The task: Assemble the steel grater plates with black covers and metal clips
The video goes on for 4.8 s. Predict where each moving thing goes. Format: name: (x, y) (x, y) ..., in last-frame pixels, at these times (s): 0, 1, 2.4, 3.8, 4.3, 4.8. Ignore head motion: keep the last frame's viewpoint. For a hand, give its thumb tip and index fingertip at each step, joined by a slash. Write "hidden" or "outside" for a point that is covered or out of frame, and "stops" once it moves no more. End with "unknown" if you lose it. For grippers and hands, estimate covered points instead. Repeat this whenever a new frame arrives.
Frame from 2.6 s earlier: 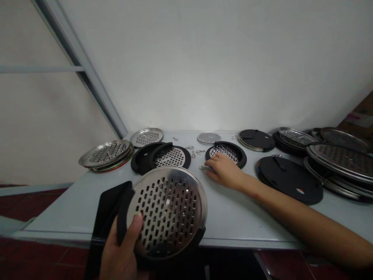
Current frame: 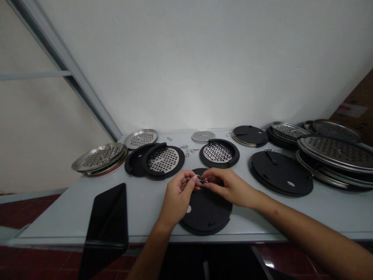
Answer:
steel grater assembly with black cover: (205, 202) (205, 202) (208, 212) (210, 217) stops
small metal clip: (202, 181) (218, 165) (210, 172) (208, 177) (208, 176) hidden
left hand: (197, 176)/(197, 179) (206, 157)/(208, 165) (207, 171)/(211, 170) (215, 193)/(207, 174) (211, 192)/(208, 175) (209, 191)/(208, 175)
right hand: (205, 186)/(200, 181) (220, 167)/(223, 173) (214, 174)/(214, 179) (211, 179)/(212, 182) stops

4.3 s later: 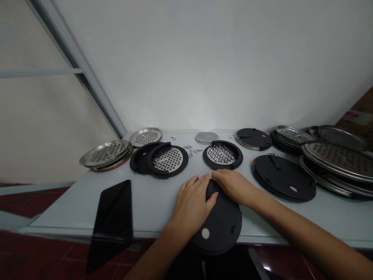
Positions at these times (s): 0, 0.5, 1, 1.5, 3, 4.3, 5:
steel grater assembly with black cover: (212, 216) (213, 217) (213, 217) (214, 218) (218, 212) (262, 121) (254, 132)
small metal clip: (211, 177) hidden hidden hidden (217, 178) (266, 130) hidden
left hand: (214, 193)/(211, 176) (212, 192)/(212, 176) (212, 192)/(213, 177) (212, 192)/(211, 176) (212, 190)/(213, 176) (229, 158)/(218, 146) (220, 172)/(223, 165)
right hand: (215, 180)/(214, 184) (216, 180)/(214, 185) (216, 182)/(215, 185) (216, 181)/(217, 186) (221, 178)/(224, 185) (271, 130)/(271, 125) (259, 141)/(255, 134)

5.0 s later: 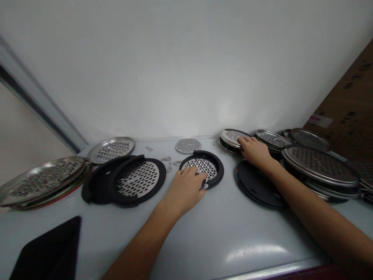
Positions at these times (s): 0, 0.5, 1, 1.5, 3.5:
round black cover: (203, 169) (199, 191) (199, 192) (204, 194) (200, 180)
flat perforated steel disc: (200, 169) (196, 191) (195, 192) (200, 191) (199, 164)
perforated steel lid: (41, 180) (41, 180) (41, 180) (41, 180) (14, 182)
left hand: (203, 189)/(206, 180) (190, 215)/(197, 203) (189, 188)/(180, 178) (191, 184)/(184, 181) outside
right hand: (242, 148)/(238, 141) (245, 153)/(238, 145) (214, 181)/(212, 171) (217, 179)/(214, 171) (210, 174)/(202, 167)

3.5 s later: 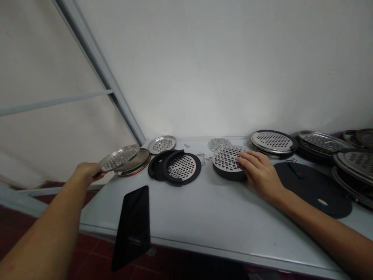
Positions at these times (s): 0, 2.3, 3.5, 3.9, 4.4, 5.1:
round black cover: (232, 170) (239, 165) stops
flat perforated steel disc: (231, 159) (233, 158) (206, 169) (201, 165) hidden hidden
perforated steel lid: (118, 158) (227, 211) (225, 214) (223, 206) (235, 182) (227, 186)
shallow round steel tray: (132, 161) (138, 151) (206, 170) (201, 167) (213, 189) (224, 200)
left hand: (110, 159)/(107, 160) (126, 155)/(124, 155) (192, 163)/(188, 157) (186, 160)/(183, 156) (209, 168)/(210, 163) (213, 168)/(214, 165)
right hand: (242, 167)/(234, 161) (250, 167)/(239, 159) (234, 249)/(233, 229) (245, 220)/(249, 225) (249, 154)/(248, 164) (238, 167)/(237, 169)

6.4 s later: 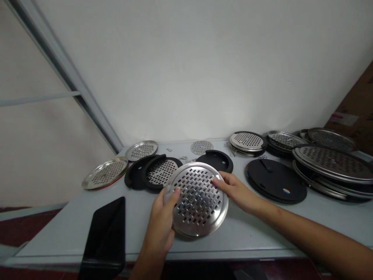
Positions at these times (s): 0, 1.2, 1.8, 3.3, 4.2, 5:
round black cover: (214, 162) (210, 163) (206, 178) (199, 222) (202, 221) (208, 213)
perforated steel lid: (196, 199) (200, 188) (198, 196) (225, 236) hidden hidden
small metal clip: hidden hidden hidden (188, 162) (203, 162) (215, 171)
left hand: (182, 189)/(179, 181) (190, 195)/(182, 181) (183, 196)/(181, 189) (172, 240)/(188, 228) (213, 257)/(207, 227) (215, 172)/(213, 176)
right hand: (211, 180)/(208, 185) (220, 169)/(225, 172) (213, 186)/(213, 163) (230, 206)/(213, 196) (205, 164)/(204, 165) (219, 175)/(217, 173)

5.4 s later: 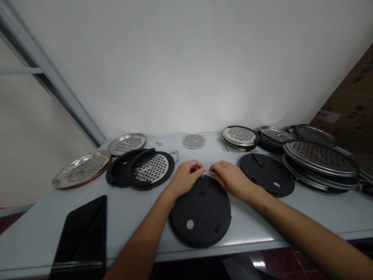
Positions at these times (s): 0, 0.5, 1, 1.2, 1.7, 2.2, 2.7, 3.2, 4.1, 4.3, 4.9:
round black cover: (200, 211) (212, 217) (213, 220) (210, 212) (209, 208) (211, 211) (212, 213) (212, 212) (214, 217) (215, 217) (203, 216)
left hand: (206, 169)/(205, 174) (206, 172)/(206, 177) (216, 201)/(198, 183) (211, 192)/(191, 187) (199, 174)/(202, 175) (208, 184)/(203, 174) (211, 189)/(205, 172) (212, 191)/(206, 173) (211, 192)/(204, 173) (210, 192)/(207, 174) (206, 191)/(206, 174)
right hand: (212, 174)/(209, 174) (210, 175)/(208, 174) (216, 174)/(215, 175) (213, 174)/(211, 176) (208, 174)/(209, 179) (207, 176)/(208, 179) (207, 177)/(208, 180) (209, 180)/(209, 180) (212, 180)/(215, 183) stops

